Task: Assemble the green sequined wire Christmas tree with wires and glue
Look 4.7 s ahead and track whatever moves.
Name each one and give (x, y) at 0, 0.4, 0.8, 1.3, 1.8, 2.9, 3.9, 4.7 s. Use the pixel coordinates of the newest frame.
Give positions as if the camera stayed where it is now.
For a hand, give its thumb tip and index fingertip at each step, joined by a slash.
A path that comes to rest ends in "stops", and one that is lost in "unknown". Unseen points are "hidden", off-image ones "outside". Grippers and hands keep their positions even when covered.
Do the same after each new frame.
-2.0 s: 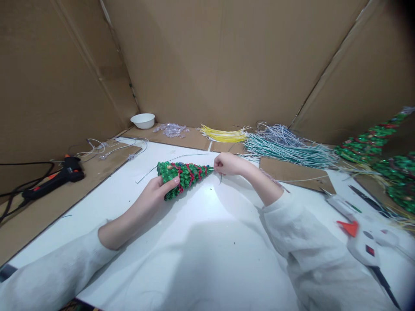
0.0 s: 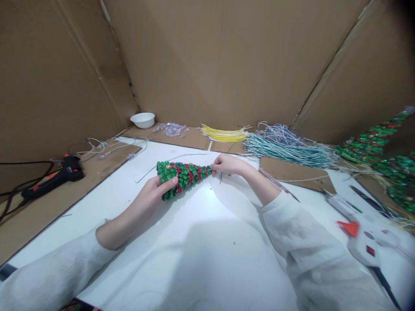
thin green wire strands: (221, 176) (221, 177) (220, 178) (221, 178) (220, 177) (221, 177) (221, 177) (167, 189)
left hand: (179, 178)/(185, 175) (178, 178)/(185, 176) (180, 180)/(186, 178) (180, 180)/(184, 182) (180, 181)/(183, 184) (180, 181)/(184, 183) (165, 181)/(172, 178) (159, 191)/(165, 187)

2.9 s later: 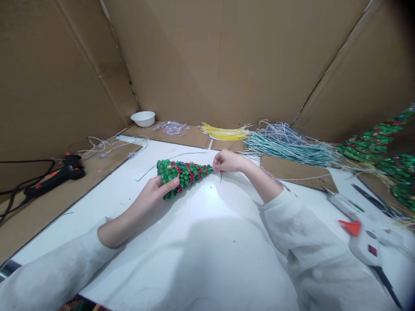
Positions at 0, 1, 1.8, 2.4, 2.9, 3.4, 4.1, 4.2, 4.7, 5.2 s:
thin green wire strands: (221, 175) (221, 176) (168, 188) (161, 186) (149, 184) (145, 182) (142, 184) (142, 183) (147, 182) (147, 182)
left hand: (180, 179)/(184, 181) (165, 179)/(171, 176) (159, 190)/(165, 185) (147, 192)/(150, 191) (136, 179)/(137, 190) (121, 170)/(129, 177) (113, 174)/(114, 180) (111, 176)/(114, 182) (120, 174)/(122, 179) (121, 174)/(122, 178)
right hand: (219, 170)/(216, 172) (213, 172)/(213, 169) (210, 173)/(213, 170) stops

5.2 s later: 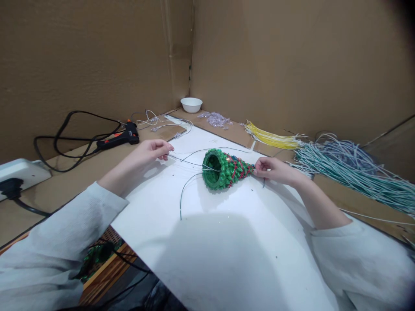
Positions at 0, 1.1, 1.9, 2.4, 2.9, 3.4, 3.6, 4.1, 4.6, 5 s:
thin green wire strands: (193, 163) (208, 174) (206, 169) (179, 200) (182, 199) (202, 162) (202, 163) (176, 199) (191, 203) (194, 204)
left hand: (176, 149)/(173, 153) (204, 178)/(198, 179) (204, 173)/(206, 171) (208, 169)/(209, 174) (210, 170)/(205, 177) (209, 163)/(201, 169) (206, 162)/(199, 168) (206, 167)/(203, 174) (203, 167)/(204, 171) (205, 167)/(206, 171)
right hand: (253, 174)/(258, 172) (253, 174)/(258, 172) (258, 173)/(258, 172) stops

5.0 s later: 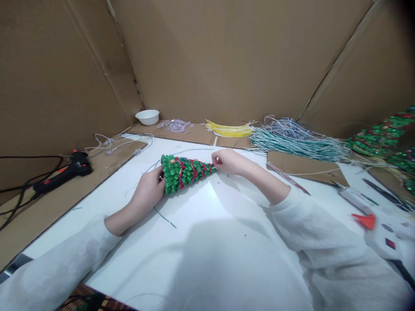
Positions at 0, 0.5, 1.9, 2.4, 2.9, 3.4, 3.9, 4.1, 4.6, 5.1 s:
green sequined cone tree with red trim: (184, 172) (185, 173) (211, 182) (213, 182) (214, 180) (212, 180) stops
thin green wire strands: (163, 217) (162, 173) (186, 193) (191, 189) (191, 189) (189, 193) (192, 203) (193, 208) (194, 196) (195, 197)
left hand: (166, 178)/(169, 180) (160, 169)/(157, 179) (173, 214)/(182, 217) (175, 216)/(179, 219) (176, 206)/(176, 212) (169, 198)/(170, 195) (169, 203)/(175, 201) (177, 216)/(178, 205) (182, 210)/(189, 210) (170, 210)/(183, 216)

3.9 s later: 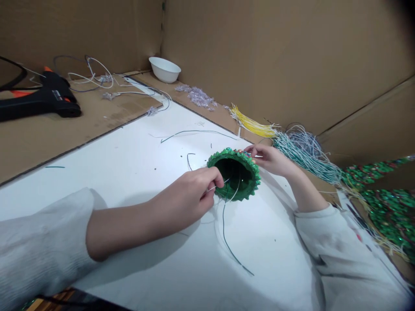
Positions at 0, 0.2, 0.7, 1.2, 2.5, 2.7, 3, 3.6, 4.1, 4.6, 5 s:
green sequined cone tree with red trim: (235, 172) (235, 172) (235, 172) (236, 172) (229, 171) (228, 170) (227, 169) (225, 169) stops
thin green wire strands: (224, 194) (223, 200) (224, 187) (230, 189) (200, 175) (198, 176) (202, 173) (210, 191) (211, 190) (215, 168) (214, 164)
left hand: (211, 191)/(219, 190) (217, 208)/(219, 195) (219, 201)/(225, 202) (215, 201)/(224, 210) (170, 200)/(181, 192) (168, 187)/(179, 190) (172, 181)/(185, 175) (205, 180)/(214, 172) (211, 180)/(222, 172) (213, 171)/(218, 172) (210, 168)/(223, 165)

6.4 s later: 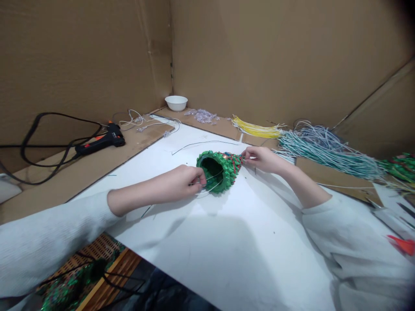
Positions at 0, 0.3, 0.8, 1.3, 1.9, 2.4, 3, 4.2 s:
thin green wire strands: (209, 183) (208, 190) (204, 181) (203, 179) (204, 181) (203, 176) (206, 182) (175, 151)
left hand: (200, 185)/(204, 188) (201, 199)/(202, 187) (197, 191)/(196, 182) (198, 182)/(201, 179) (200, 173)/(194, 179) (199, 173)/(194, 178) (202, 184)/(196, 191) unknown

